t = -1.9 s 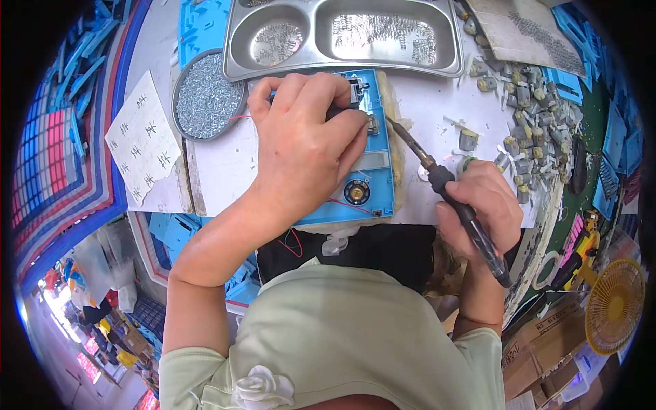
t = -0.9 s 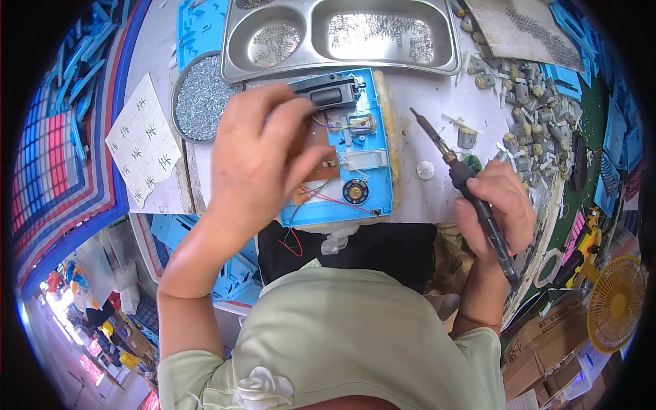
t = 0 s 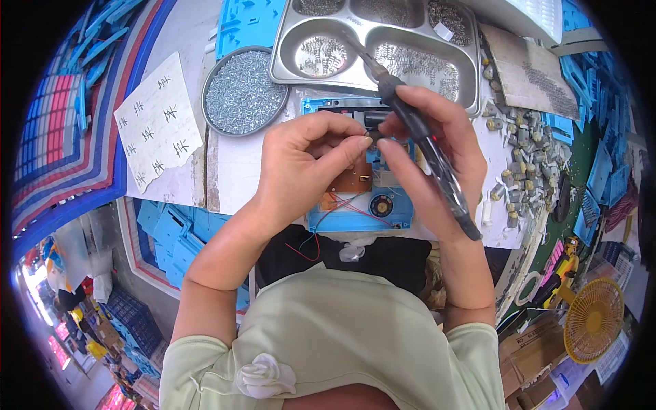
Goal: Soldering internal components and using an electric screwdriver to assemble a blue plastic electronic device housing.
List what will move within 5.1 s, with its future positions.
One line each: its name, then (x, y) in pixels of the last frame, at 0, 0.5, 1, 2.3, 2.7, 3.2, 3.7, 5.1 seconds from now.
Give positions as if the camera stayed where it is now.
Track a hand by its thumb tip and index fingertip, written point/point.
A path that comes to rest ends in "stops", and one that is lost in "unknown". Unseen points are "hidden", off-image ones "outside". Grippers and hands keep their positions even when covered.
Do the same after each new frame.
black soldering iron: (408, 115) (404, 121) (446, 192) (432, 194) (430, 191) (427, 187) (428, 185) (472, 207)
thin red wire: (367, 134) (365, 130) (364, 132) (360, 134) (359, 135) (358, 135) (358, 134) (352, 135)
left hand: (358, 143)/(362, 136) (355, 142)/(351, 136) (352, 141)/(343, 136) (351, 140)/(343, 137) (350, 140)/(343, 136) (351, 139)/(344, 136) (351, 139)/(344, 135) (361, 148)/(355, 141)
right hand: (387, 146)/(401, 93) (387, 138)/(399, 100) (430, 193)/(450, 179) (420, 197)/(429, 186) unknown

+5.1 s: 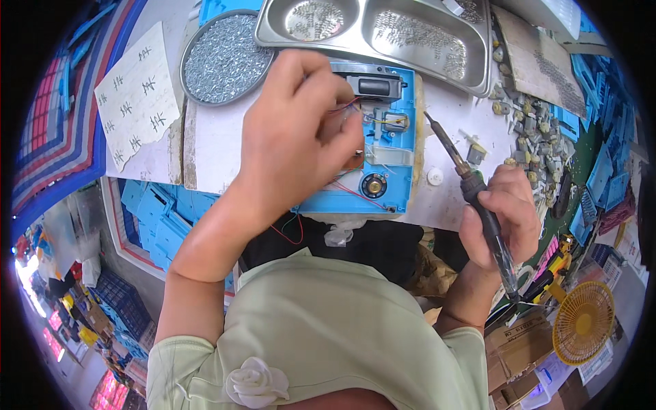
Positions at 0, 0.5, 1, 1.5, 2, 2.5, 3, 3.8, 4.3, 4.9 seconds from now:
black soldering iron: (477, 196) (487, 207) (482, 240) (454, 233) (452, 225) (474, 232) (484, 229) (462, 227) (480, 221) (494, 229)
left hand: (354, 120)/(347, 112) (368, 168)/(377, 158) (356, 171)/(371, 165) (351, 173)/(370, 166) (348, 175)/(369, 167) (354, 175)/(375, 166) (362, 172)/(375, 167) (357, 174)/(373, 168) (357, 173)/(373, 169) (340, 174)/(363, 165)
right hand: (460, 200)/(485, 192) (461, 201)/(485, 193) (458, 235)/(476, 222) (436, 234)/(446, 222) (433, 229)/(447, 212) (458, 238)/(475, 216) (462, 236)/(479, 215) (440, 229)/(454, 212) (472, 218)/(478, 200) (481, 224)/(490, 203)

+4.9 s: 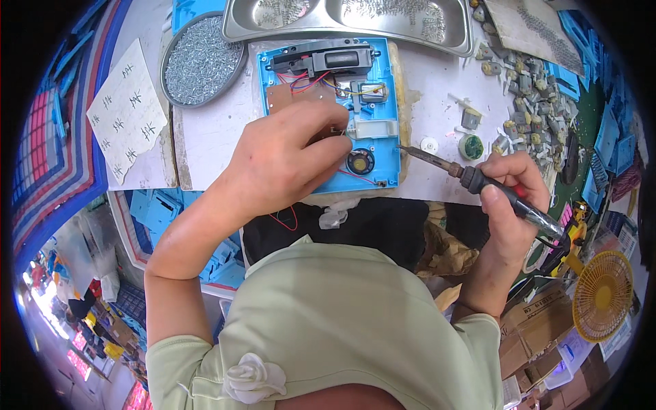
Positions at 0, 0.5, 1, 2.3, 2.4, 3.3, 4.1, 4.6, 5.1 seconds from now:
black soldering iron: (485, 187) (552, 221) (597, 265) (600, 178) stops
left hand: (327, 155)/(347, 141) (344, 151)/(367, 135) (334, 93)/(332, 80) (341, 116)/(344, 101) (346, 111)/(352, 94) (353, 104)/(357, 91) (327, 88)/(315, 51) (310, 84)/(314, 57) (325, 107)/(328, 89)
right hand: (482, 191)/(490, 168) (561, 227)/(562, 210) (603, 265)/(604, 264) (386, 92)/(407, 94) (387, 93)/(409, 96) (385, 99)/(395, 98) (382, 87)/(404, 87) (380, 83)/(399, 78) (589, 64)/(590, 46)

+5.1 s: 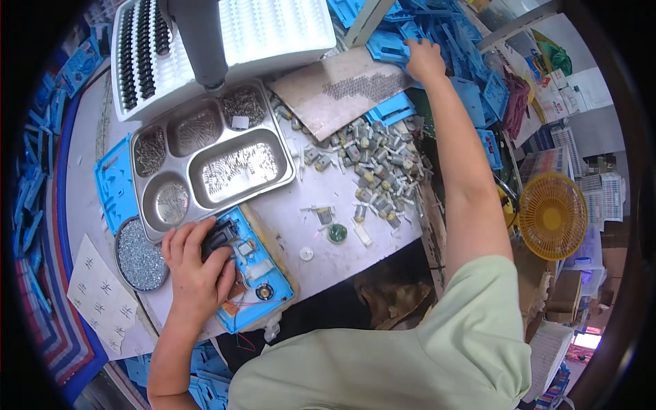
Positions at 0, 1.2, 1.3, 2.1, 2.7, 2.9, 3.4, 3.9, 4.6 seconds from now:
blue plastic housing cover: (390, 46) (110, 289) (162, 274) (228, 274) stops
left hand: (227, 265)/(223, 254) (130, 268)/(117, 237) (147, 280)/(153, 243) (229, 298)/(187, 268) (191, 300)/(183, 286) (190, 305)/(173, 304) (248, 328)/(228, 327) (246, 327)/(229, 331) (228, 306)/(235, 325)
right hand: (413, 61)/(406, 42) (211, 180)/(208, 103) (216, 249)/(207, 178) (277, 275)/(262, 234) (278, 269)/(253, 239) (277, 275)/(260, 239) (287, 275)/(259, 237) (284, 273)/(254, 242) (284, 291)/(259, 236)

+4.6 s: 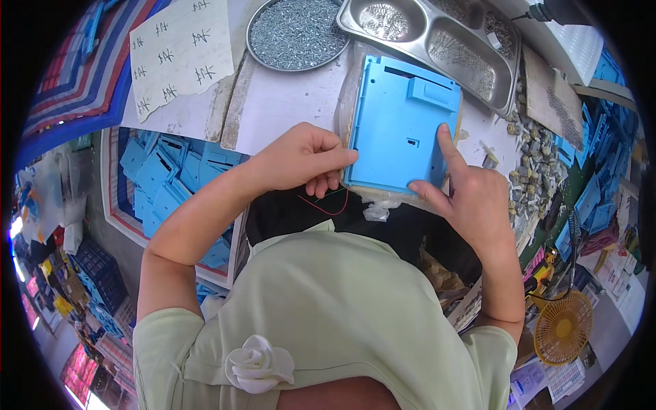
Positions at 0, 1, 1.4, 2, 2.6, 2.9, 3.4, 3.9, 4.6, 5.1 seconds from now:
left hand: (352, 154)/(335, 178) (370, 127)/(360, 68) (362, 128)/(361, 68) (361, 122)/(362, 66) (281, 41)/(277, 35) (290, 47)/(286, 42) (290, 26)/(280, 24) (317, 45)/(313, 41) (367, 66)/(361, 59) (374, 73)/(359, 61)
right hand: (415, 189)/(444, 127) (418, 192)/(455, 121) (412, 192)/(456, 118) (415, 186)/(455, 123) (397, 38)/(390, 24) (306, 29)/(308, 26) (447, 36)/(455, 42) (460, 98)/(460, 92) (489, 108)/(490, 99) (445, 144)/(451, 133)

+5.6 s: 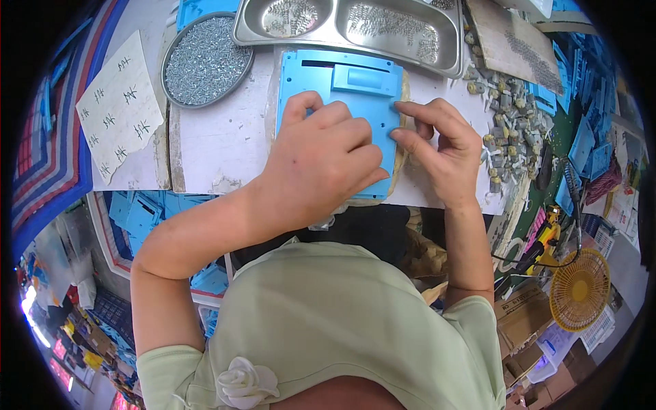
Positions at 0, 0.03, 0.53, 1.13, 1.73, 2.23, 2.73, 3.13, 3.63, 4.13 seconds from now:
dark grey electric screwdriver: hidden hidden hidden hidden (537, 23) (602, 87) (614, 141) (611, 124) (601, 109) (585, 101)
left hand: (370, 175)/(362, 166) (370, 176)/(363, 166) (298, 130)/(291, 102) (192, 82)/(183, 85) (184, 61)/(179, 63) (381, 60)/(369, 57) (383, 115)/(373, 112) (369, 113)/(365, 111) (368, 55)/(364, 49) (381, 51)/(382, 50)
right hand: (392, 139)/(395, 107) (395, 139)/(398, 108) (461, 104)/(472, 78) unknown

